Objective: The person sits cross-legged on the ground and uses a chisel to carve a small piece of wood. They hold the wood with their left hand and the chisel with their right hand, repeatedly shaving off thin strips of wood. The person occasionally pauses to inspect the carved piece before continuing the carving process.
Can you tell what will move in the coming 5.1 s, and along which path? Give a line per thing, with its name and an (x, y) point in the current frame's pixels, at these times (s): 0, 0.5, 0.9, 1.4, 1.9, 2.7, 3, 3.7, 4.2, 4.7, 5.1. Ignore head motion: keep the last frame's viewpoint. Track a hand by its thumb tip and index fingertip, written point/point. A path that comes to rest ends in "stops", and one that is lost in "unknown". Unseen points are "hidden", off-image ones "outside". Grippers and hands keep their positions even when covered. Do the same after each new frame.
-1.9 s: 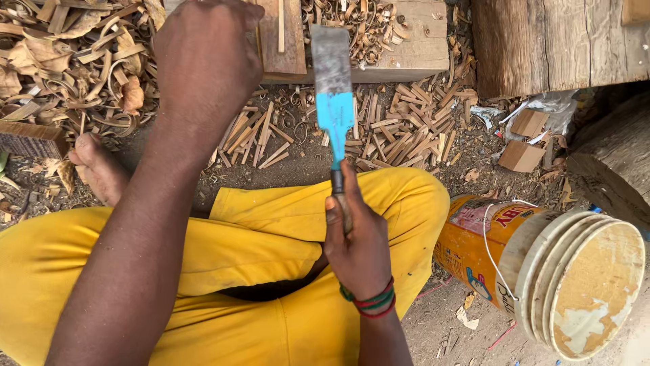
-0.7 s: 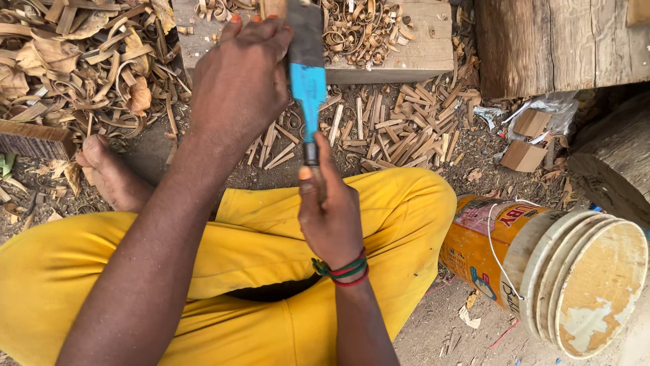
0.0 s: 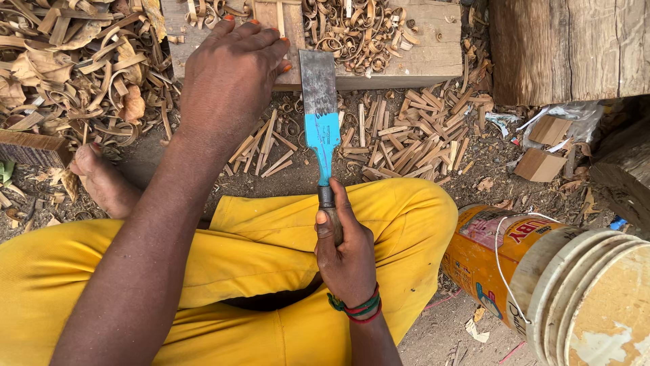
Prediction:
wide chisel with blue-painted blade and wooden handle: (323, 145) (321, 160) (310, 157) (309, 148) (294, 104) (309, 158) (307, 154) (293, 119) (331, 145) (310, 158) (303, 155)
thin pale wood strip: (280, 22) (281, 31) (281, 28) (276, 27) (278, 28) (282, 30) (283, 28) (280, 32) (278, 36) (285, 29) (286, 30)
left hand: (283, 65)/(284, 43) (264, 72)/(284, 45) (262, 75)/(281, 46) (284, 118)/(291, 92) (268, 83)/(287, 46) (258, 70)/(281, 38) (256, 70)/(279, 39) (288, 99)/(288, 75) (250, 52)/(272, 24) (257, 67)/(284, 44) (268, 83)/(290, 44)
right hand: (319, 216)/(331, 182) (321, 229)/(332, 196) (311, 232)/(323, 194) (299, 225)/(315, 181) (282, 181)/(295, 135) (312, 236)/(323, 198) (307, 231)/(320, 190) (283, 186)/(296, 144) (325, 217)/(340, 179) (311, 237)/(322, 198) (303, 235)/(319, 188)

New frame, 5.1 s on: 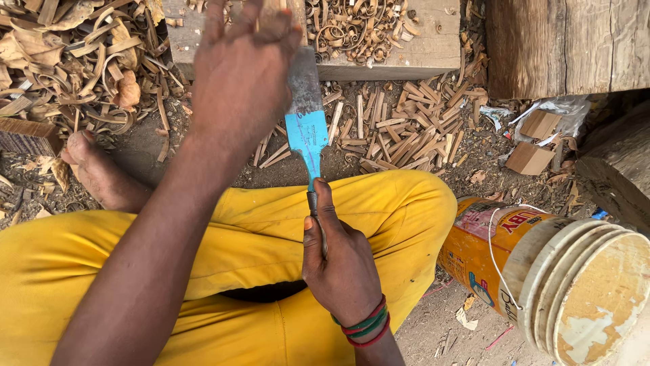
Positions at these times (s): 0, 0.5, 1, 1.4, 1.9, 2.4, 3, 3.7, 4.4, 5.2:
wide chisel with blue-painted blade and wooden handle: (309, 144) (303, 108) (339, 119) (330, 146) (327, 145) (316, 147) (314, 119) (347, 127) (339, 144) (323, 148)
left hand: (272, 70)/(296, 31) (282, 71)/(284, 53) (272, 59)/(291, 27) (285, 61)/(293, 39) (279, 55)/(287, 39) (265, 65)/(288, 34) (291, 97)/(296, 77) (286, 59)/(290, 33) (297, 58)/(296, 49) (274, 47)/(281, 34)
right hand: (309, 225)/(324, 179) (288, 185)/(300, 137) (322, 191)/(342, 153) (329, 215)/(342, 181) (321, 221)/(340, 177) (316, 225)/(328, 185) (298, 205)/(314, 155) (332, 204)/(351, 161) (337, 220)/(348, 181) (327, 224)/(335, 187)

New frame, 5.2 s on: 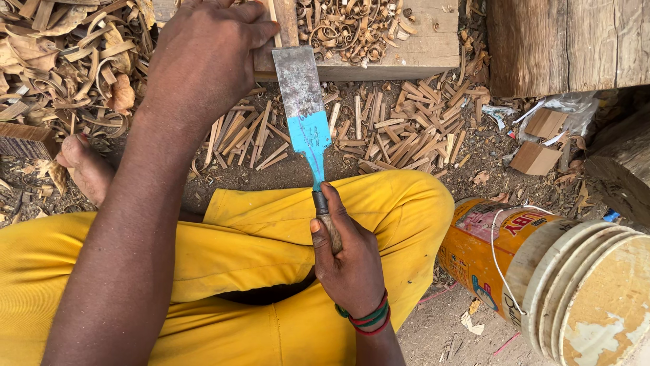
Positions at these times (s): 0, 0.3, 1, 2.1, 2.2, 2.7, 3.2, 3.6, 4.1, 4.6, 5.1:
wide chisel with blue-painted blade and wooden handle: (311, 146) (299, 122) (279, 86) (438, 150) (442, 155) (499, 179) (522, 188) (527, 193) (514, 152) (511, 144) (508, 142)
thin pale wood strip: (274, 21) hidden hidden (248, 137) (241, 133) (262, 140) hidden hidden hidden hidden hidden
left hand: (259, 46)/(265, 33) (249, 52)/(270, 37) (246, 39)/(272, 20) (251, 153)/(243, 105) (244, 149)/(234, 108) (212, 123)/(214, 111) (226, 143)/(230, 129) (258, 139)/(258, 126) (307, 150)/(311, 135) (346, 142)/(351, 134) (364, 108)/(370, 107)
right hand: (315, 223)/(324, 186) (304, 203)/(314, 157) (265, 165)/(281, 112) (416, 217)/(424, 179) (421, 224)/(430, 183) (465, 225)/(466, 191) (487, 234)/(479, 215) (481, 240)/(483, 207) (473, 209)/(471, 181) (470, 200)/(465, 172) (470, 196)/(462, 171)

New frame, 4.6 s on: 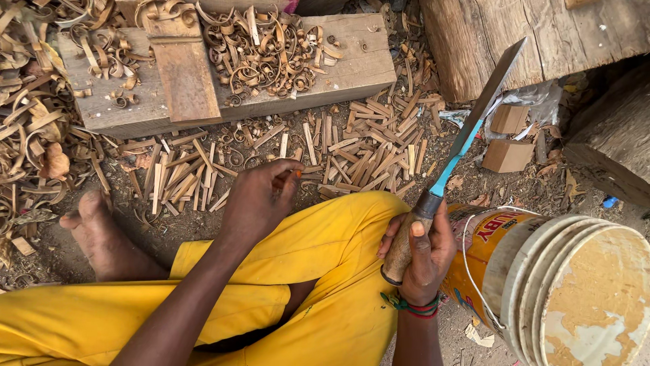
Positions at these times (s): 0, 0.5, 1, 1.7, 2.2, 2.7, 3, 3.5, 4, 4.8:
wide chisel with blue-painted blade and wooden handle: (455, 159) (455, 156) (460, 155) (458, 151) (459, 157) (459, 156) (458, 155) (456, 156) (457, 158) (436, 154)
slender brown wood strip: hidden hidden hidden hidden hidden hidden hidden hidden (330, 152) (243, 125)
left hand: (297, 180)/(303, 169) (318, 139)/(326, 137) (339, 124)/(349, 116) (357, 119)/(367, 100) (362, 143)/(376, 138) (358, 150)/(363, 148) (362, 156)/(383, 142) (337, 144)/(343, 138) (327, 160)/(338, 126) (241, 159)/(232, 106)
right hand: (419, 225)/(419, 192) (421, 220)/(419, 191) (423, 220)/(421, 191) (420, 219)/(419, 190) (420, 221)/(419, 192) (419, 222)/(424, 187) (419, 223)/(424, 185) (420, 222)/(425, 184) (420, 224)/(425, 187) (404, 225)/(409, 187)

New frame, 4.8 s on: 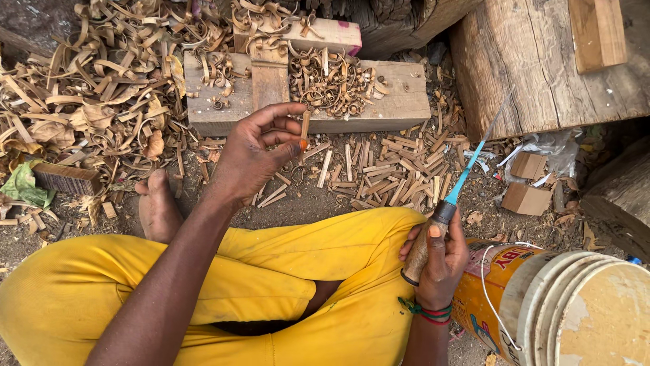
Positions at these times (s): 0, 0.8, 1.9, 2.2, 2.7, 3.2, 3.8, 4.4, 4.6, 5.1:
wide chisel with blue-painted blade and wooden handle: (467, 170) (471, 172) (470, 171) (472, 165) (447, 159) (357, 163) (351, 161) stops
slender brown wood strip: (305, 129) (345, 198) stops
flat tan wood strip: hidden hidden (370, 169) (339, 152) (267, 118) (263, 102) (261, 82) (266, 78) stops
left hand: (304, 153)/(304, 110) (359, 170)/(367, 164) (356, 169)/(370, 163) (329, 147)/(341, 132) (251, 99)/(266, 93) (278, 111)/(263, 79) (268, 111)/(250, 56) (270, 100)/(256, 54) (269, 102)/(255, 57) (275, 99)/(271, 69)
right hand: (434, 227)/(440, 199) (442, 226)/(448, 197) (443, 225)/(448, 197) (443, 222)/(447, 194) (414, 217)/(433, 190) (353, 227)/(378, 192) (349, 223)/(372, 190) stops

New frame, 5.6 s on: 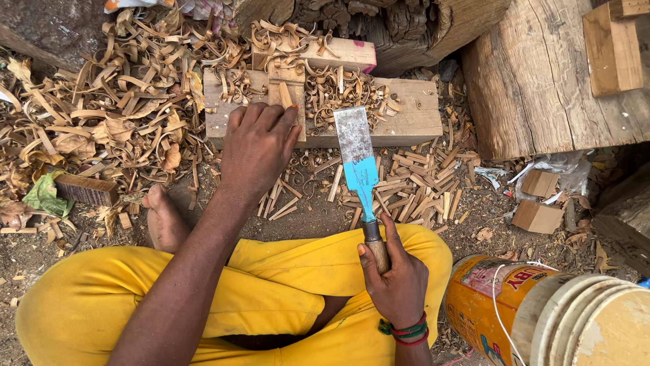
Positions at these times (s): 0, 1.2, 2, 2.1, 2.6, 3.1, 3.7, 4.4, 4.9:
wide chisel with blue-painted blade and wooden handle: (363, 186) (360, 188) (359, 189) (360, 189) (360, 191) (352, 193) (348, 193) (347, 193) (323, 209)
flat tan wood strip: (285, 97) (284, 98) (287, 102) (286, 102) (285, 101) (270, 115) (286, 114) (289, 104) (290, 108)
left hand: (297, 132)/(293, 109) (288, 135)/(288, 111) (277, 134)/(290, 111) (281, 137)/(289, 111) (271, 135)/(292, 113) (266, 107)/(266, 90) (280, 117)/(274, 85) (290, 134)/(293, 123) (266, 135)/(292, 118)
right hand: (361, 247)/(385, 214) (361, 248)/(384, 216) (361, 249)/(383, 218) (361, 248)/(383, 217) (361, 254)/(382, 221) (354, 256)/(374, 222) (355, 254)/(373, 221) (354, 254)/(373, 221) (324, 274)/(339, 239)

